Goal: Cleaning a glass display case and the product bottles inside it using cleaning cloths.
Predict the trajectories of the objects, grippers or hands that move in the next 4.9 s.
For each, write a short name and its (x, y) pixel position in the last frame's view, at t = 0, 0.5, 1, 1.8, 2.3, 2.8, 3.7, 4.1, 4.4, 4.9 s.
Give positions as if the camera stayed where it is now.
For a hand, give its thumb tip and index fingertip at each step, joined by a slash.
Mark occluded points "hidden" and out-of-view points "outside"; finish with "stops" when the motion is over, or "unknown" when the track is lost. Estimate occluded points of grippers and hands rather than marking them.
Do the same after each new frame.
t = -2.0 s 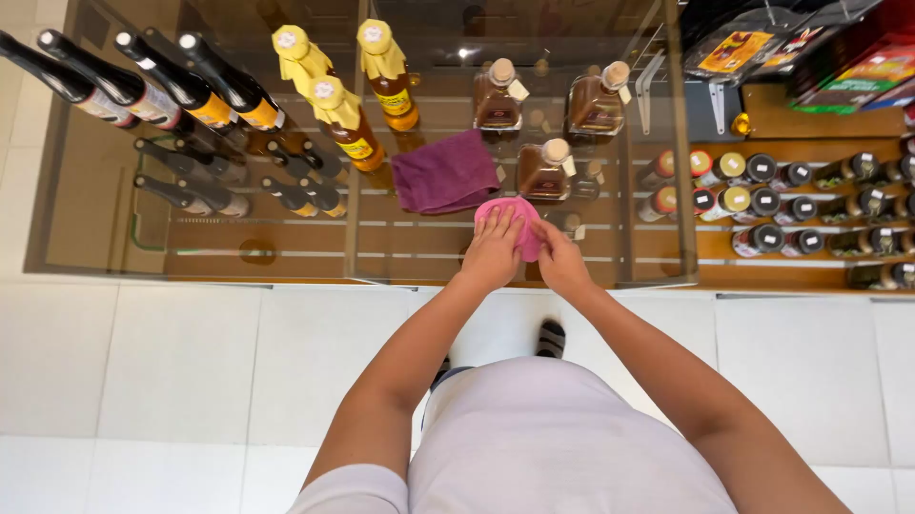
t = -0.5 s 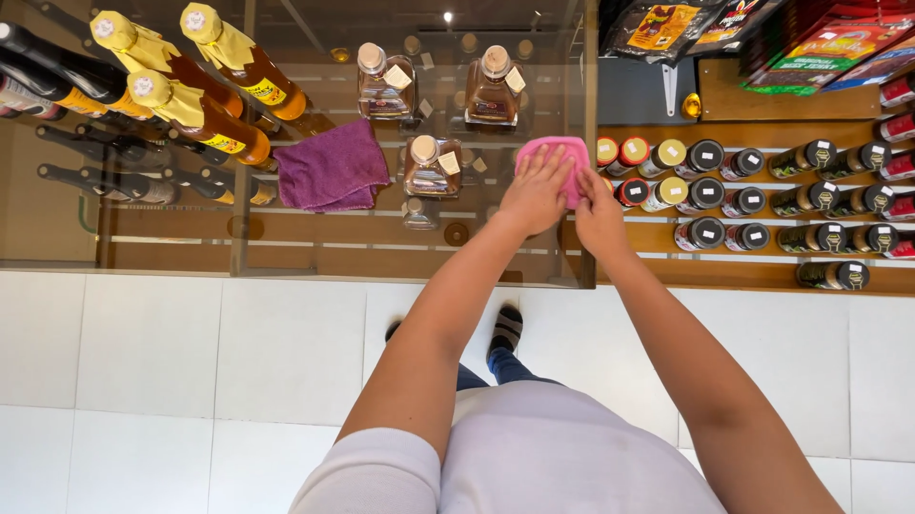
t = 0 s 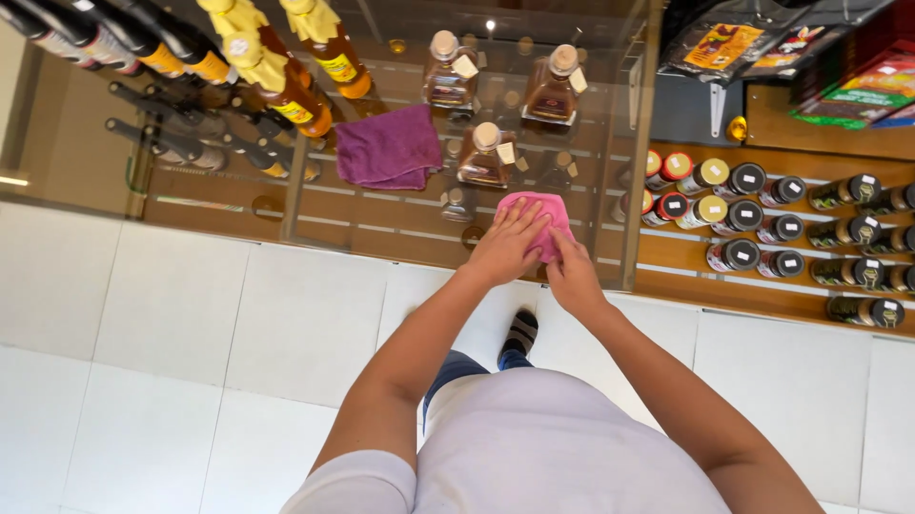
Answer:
purple cloth: (387, 147) (377, 145) (377, 196) (356, 223) (374, 304) (377, 246) (369, 199) (403, 222) (398, 236) (420, 194)
left hand: (538, 250)/(548, 215) (399, 156)/(386, 127) (395, 217)/(395, 187) (360, 235)/(369, 220) (363, 314)/(366, 294) (364, 259)/(370, 240) (364, 217)/(367, 197) (398, 232)/(407, 216) (380, 252)/(391, 238) (408, 202)/(413, 183)
right hand: (554, 258)/(553, 227) (487, 255)/(488, 223) (414, 232)/(412, 203) (393, 279)/(383, 256) (386, 304)/(384, 288) (401, 254)/(399, 235) (375, 226)/(374, 207) (400, 242)/(405, 224) (397, 261)/(401, 246) (418, 209)/(426, 189)

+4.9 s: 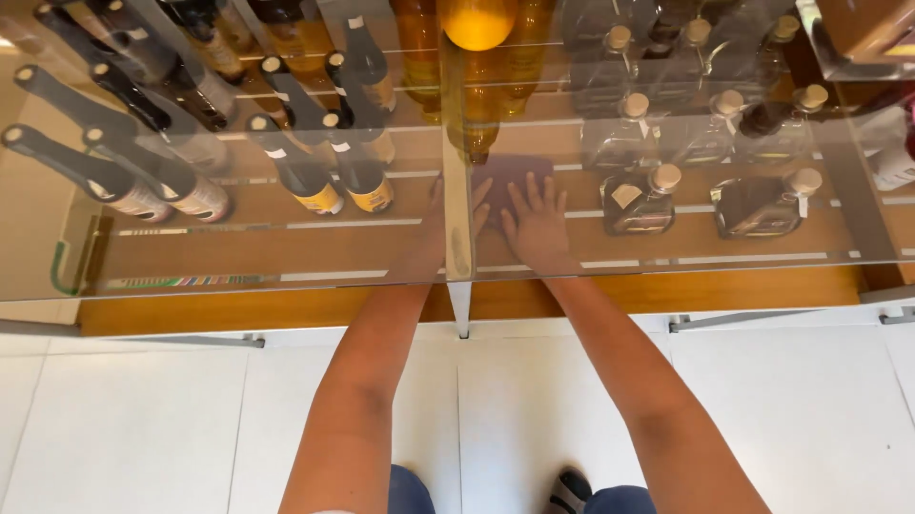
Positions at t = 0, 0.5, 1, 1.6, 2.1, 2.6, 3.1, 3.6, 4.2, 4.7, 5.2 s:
purple cloth: (503, 193) (521, 241) (452, 286) (494, 301) (597, 306) (737, 314) (756, 422) outside outside (774, 198) (604, 126)
left hand: (484, 209)/(486, 179) (495, 270)/(511, 254) (461, 372)/(457, 357) (540, 327)/(521, 298) (640, 354)/(615, 292) (736, 348)/(754, 321) (714, 425)/(740, 392) outside/(690, 419) outside (805, 267)/(787, 180) (653, 211)/(617, 135)
right hand: (503, 215)/(510, 184) (518, 282)/(535, 251) (482, 352)/(485, 319) (555, 354)/(554, 322) (640, 329)/(654, 295) (757, 349)/(784, 309) (774, 433)/(768, 382) outside outside (844, 306)/(812, 212) (673, 257)/(632, 165)

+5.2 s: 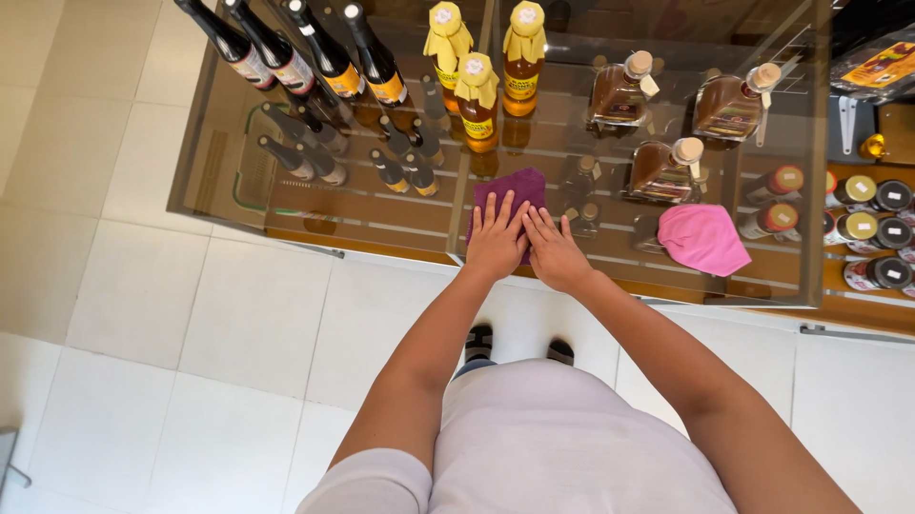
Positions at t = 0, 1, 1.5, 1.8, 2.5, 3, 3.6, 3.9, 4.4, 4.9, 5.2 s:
pink cloth: (702, 238) (702, 238) (716, 244) (757, 247) (820, 274) (689, 251) (599, 229) (578, 214) (575, 178) (581, 159) (581, 159)
purple cloth: (509, 204) (570, 233) (619, 274) (689, 291) (762, 239) (794, 219) stops
left hand: (529, 232)/(526, 202) (586, 260)/(589, 227) (638, 296)/(644, 265) (708, 315)/(719, 282) (792, 266)/(795, 234) (697, 275)/(706, 271) (592, 237)/(589, 213) (591, 233)/(587, 207) (582, 194)/(580, 163) (722, 270)/(733, 261) (733, 259)/(737, 232)
right hand: (535, 249)/(527, 215) (615, 270)/(610, 246) (716, 274)/(705, 254) (797, 274)/(788, 256) (875, 312)/(867, 294) (733, 299)/(723, 281) (602, 269)/(597, 243) (600, 248)/(598, 220) (603, 237)/(599, 211) (789, 260)/(803, 239) (745, 262)/(751, 240)

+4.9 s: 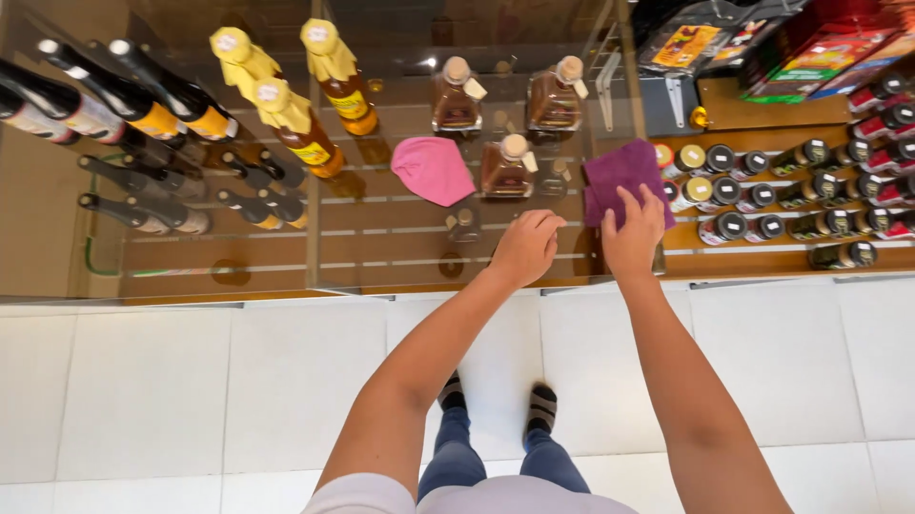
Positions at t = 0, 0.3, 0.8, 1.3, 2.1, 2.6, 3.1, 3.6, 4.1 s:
square glass bottle with cork and tag: (522, 226) (522, 226) (522, 226) (522, 226) (514, 230) (511, 257) (528, 318) (570, 346) (658, 299)
left hand: (553, 236)/(561, 226) (570, 224)/(568, 198) (529, 296)/(532, 287) (505, 248)/(504, 241) (496, 219)/(496, 209) (489, 242)/(494, 231) (503, 291)/(503, 277) (531, 306)/(529, 284) (611, 269)/(599, 241)
right hand: (610, 214)/(616, 193) (578, 224)/(578, 203) (547, 303)/(537, 286) (529, 262)/(543, 238) (502, 250)/(516, 218) (502, 273)/(530, 233) (517, 340)/(544, 277) (548, 371)/(582, 290) (685, 251)/(634, 245)

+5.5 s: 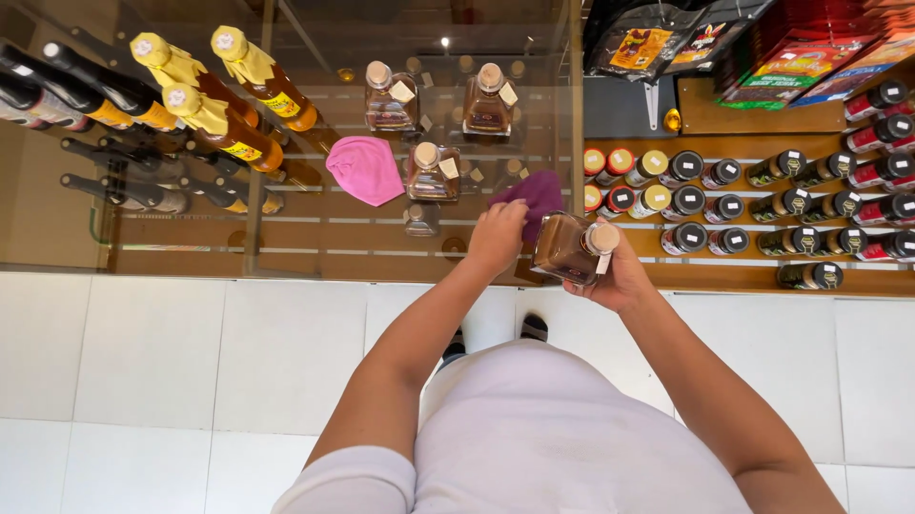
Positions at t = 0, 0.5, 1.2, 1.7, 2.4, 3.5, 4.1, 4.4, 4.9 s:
pink cloth: (365, 170) (365, 170) (365, 170) (365, 170) (386, 205) (456, 248) (468, 230) (461, 230) (465, 238)
purple cloth: (532, 200) (522, 210) (500, 210) (489, 214) stops
square glass bottle with cork and tag: (572, 250) (555, 244) (552, 248) (453, 260) (450, 269) (492, 263) (483, 276) (476, 276) (489, 279)
left hand: (518, 228)/(527, 213) (498, 222)/(499, 192) (497, 253)/(509, 220) (364, 221)/(359, 211) (366, 220)/(365, 201) (437, 269)/(435, 235) (441, 240)/(463, 231) (436, 239)/(455, 231) (440, 246)/(460, 238)
right hand: (605, 216)/(575, 229) (586, 209)/(556, 220) (582, 214)/(554, 226) (470, 225)/(455, 241) (472, 238)/(456, 251) (506, 226)/(485, 239) (493, 239)/(478, 258) (500, 240)/(477, 254) (503, 235)/(480, 256)

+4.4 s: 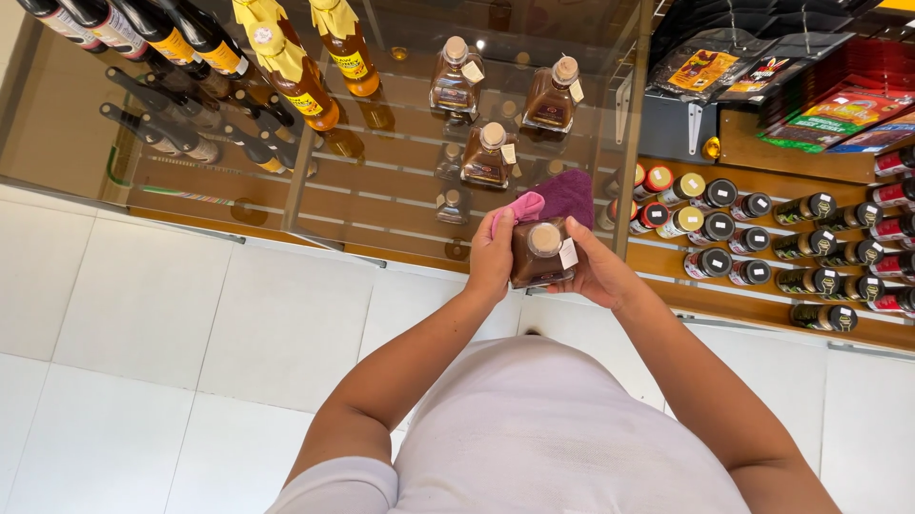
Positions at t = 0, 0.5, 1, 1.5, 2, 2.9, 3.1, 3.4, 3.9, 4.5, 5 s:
pink cloth: (520, 210) (531, 215) (553, 231) (527, 214) (541, 212) (517, 219) (513, 215) (531, 220) (534, 218) (518, 205) (527, 210)
square glass bottle with cork and tag: (540, 253) (552, 257) (553, 271) (546, 252) (571, 243) (551, 242) (556, 233) (575, 243) (554, 261) stops
left hand: (508, 209)/(525, 205) (522, 212)/(539, 208) (548, 232)/(552, 227) (525, 216)/(544, 199) (542, 223)/(548, 194) (512, 208)/(530, 195) (513, 212)/(524, 195) (532, 222)/(539, 204) (542, 235)/(551, 215) (525, 216)/(537, 194) (542, 233)/(537, 205)
right hand: (576, 218)/(542, 232) (576, 215)/(544, 235) (567, 222)/(539, 232) (589, 199)/(548, 236) (610, 208)/(567, 219) (589, 207)/(556, 224) (596, 205)/(570, 206) (609, 216)/(572, 205) (577, 223)/(543, 228) (573, 222)/(538, 230) (564, 223)/(534, 232)

